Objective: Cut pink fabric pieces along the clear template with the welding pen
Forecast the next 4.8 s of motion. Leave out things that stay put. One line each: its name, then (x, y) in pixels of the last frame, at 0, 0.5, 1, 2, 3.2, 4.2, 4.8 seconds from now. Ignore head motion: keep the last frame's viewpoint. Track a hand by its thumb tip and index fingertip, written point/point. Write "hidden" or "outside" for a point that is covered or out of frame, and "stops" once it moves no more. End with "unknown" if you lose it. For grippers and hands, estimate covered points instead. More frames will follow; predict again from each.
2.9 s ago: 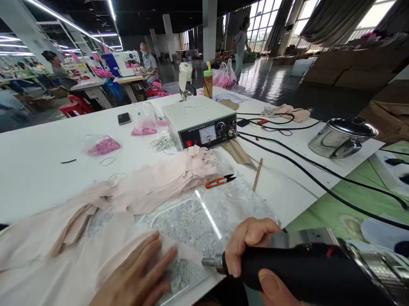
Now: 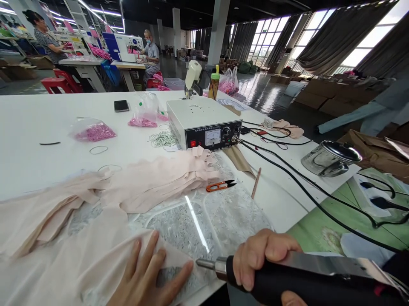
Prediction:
black and silver welding pen: hidden (275, 270) (271, 268) (246, 255) (214, 244) (202, 241) (234, 244)
left hand: (173, 291)/(192, 266) (175, 297)/(193, 265) (183, 299)/(193, 267) (184, 300)/(192, 268) (186, 280)/(192, 265) (186, 278)/(192, 266) (171, 291)/(176, 263)

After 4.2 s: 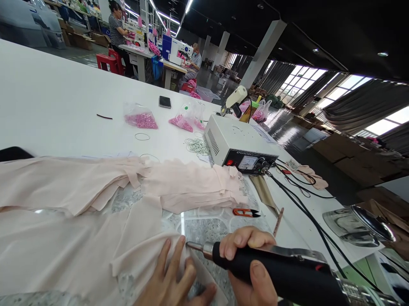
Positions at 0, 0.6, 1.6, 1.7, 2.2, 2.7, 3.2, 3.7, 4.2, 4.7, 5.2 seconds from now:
black and silver welding pen: (281, 271) (317, 288) outside outside outside outside outside outside outside outside outside
pale pink fabric piece: (115, 245) (118, 238) (136, 242) (137, 243) (159, 229) (162, 229) (164, 233) stops
left hand: (203, 293)/(217, 283) (202, 303)/(211, 276) (184, 258)/(204, 251) (181, 279)/(207, 268) (208, 260)/(214, 265) (215, 255)/(213, 261) (217, 266)/(218, 281) (213, 261)/(212, 275) (211, 262)/(212, 278) (209, 262)/(209, 275) (210, 263)/(209, 273)
right hand: (259, 260)/(252, 251) (293, 270)/(283, 256) outside/(339, 296) outside outside outside outside outside outside outside outside

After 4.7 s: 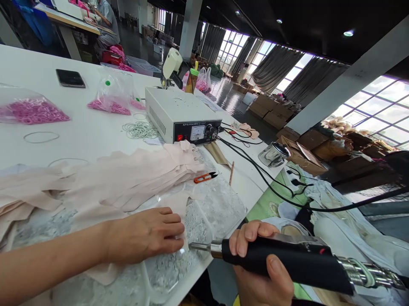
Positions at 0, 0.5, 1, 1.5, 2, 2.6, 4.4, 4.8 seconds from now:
black and silver welding pen: (286, 259) (287, 260) (285, 259) (285, 259) (283, 263) (299, 272) (286, 269) (279, 261)
left hand: (176, 241)/(179, 250) (177, 242)/(180, 249) (176, 240)/(180, 249) (176, 241)/(180, 249) (176, 241)/(181, 248) (170, 247)/(191, 254) (171, 246)/(183, 250) (171, 245)/(182, 250)
right hand: (273, 253)/(262, 236) (273, 255)/(261, 238) (270, 253)/(259, 236) (267, 255)/(256, 244) (264, 254)/(255, 245) (265, 266)/(256, 244) (265, 263)/(252, 245) (259, 256)/(251, 242)

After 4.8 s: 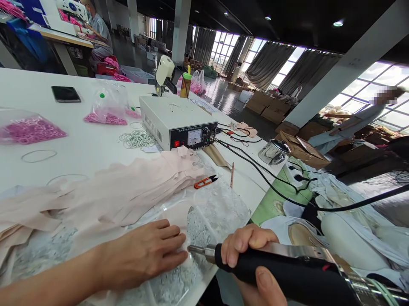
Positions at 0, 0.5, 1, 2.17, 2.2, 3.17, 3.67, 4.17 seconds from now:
black and silver welding pen: (284, 272) (283, 265) (282, 257) (285, 244) (285, 244) (274, 239) (291, 262) (290, 286)
pale pink fabric piece: (114, 262) (114, 262) (114, 262) (114, 262) (114, 262) (114, 262) (133, 245) (131, 273)
left hand: (175, 257)/(186, 262) (172, 259)/(188, 259) (172, 258)/(188, 258) (150, 249)/(188, 255) (150, 249)/(188, 255) (158, 248)/(188, 254) (151, 268)/(169, 253) (151, 279)/(174, 275)
right hand: (264, 267)/(254, 252) (263, 257)/(254, 245) (259, 250)/(252, 237) (258, 241)/(253, 226) (258, 241)/(253, 225) (248, 235)/(246, 222) (266, 266)/(256, 244) (259, 293)/(248, 263)

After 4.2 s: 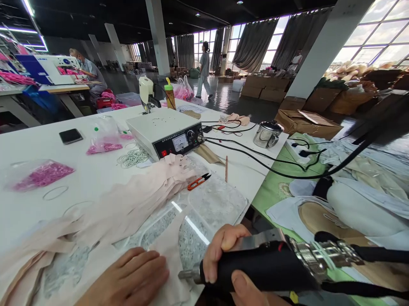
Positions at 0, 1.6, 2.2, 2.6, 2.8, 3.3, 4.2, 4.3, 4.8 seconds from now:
black and silver welding pen: (261, 267) (256, 278) (254, 276) (245, 263) (239, 254) (233, 252) (253, 271) (253, 273) (259, 279)
left hand: (147, 279)/(170, 274) (161, 270)/(174, 265) (161, 270)/(178, 267) (162, 270)/(178, 270) (161, 270)/(177, 267) (160, 270)/(177, 268) (157, 254)/(175, 254) (165, 249)/(179, 245) (175, 266)/(192, 231)
right hand: (229, 277)/(225, 252) (237, 267)/(223, 276) (234, 273)/(225, 282) unknown

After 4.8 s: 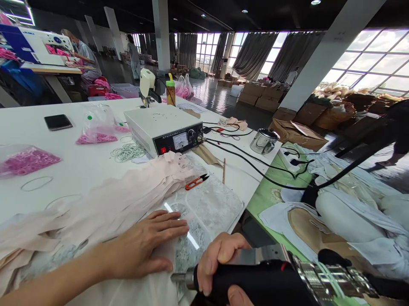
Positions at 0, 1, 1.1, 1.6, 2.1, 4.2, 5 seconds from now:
black and silver welding pen: (262, 281) (263, 293) (265, 295) (271, 293) (256, 300) hidden (255, 260)
left hand: (170, 268)/(189, 231) (174, 257)/(187, 223) (173, 256)/(186, 228) (173, 254)/(176, 244) (174, 265)/(177, 247) (176, 271)/(178, 250) unknown
right hand: (231, 287)/(220, 262) (237, 300)/(235, 292) (238, 294)/(236, 294) (238, 281)/(228, 297) outside unknown

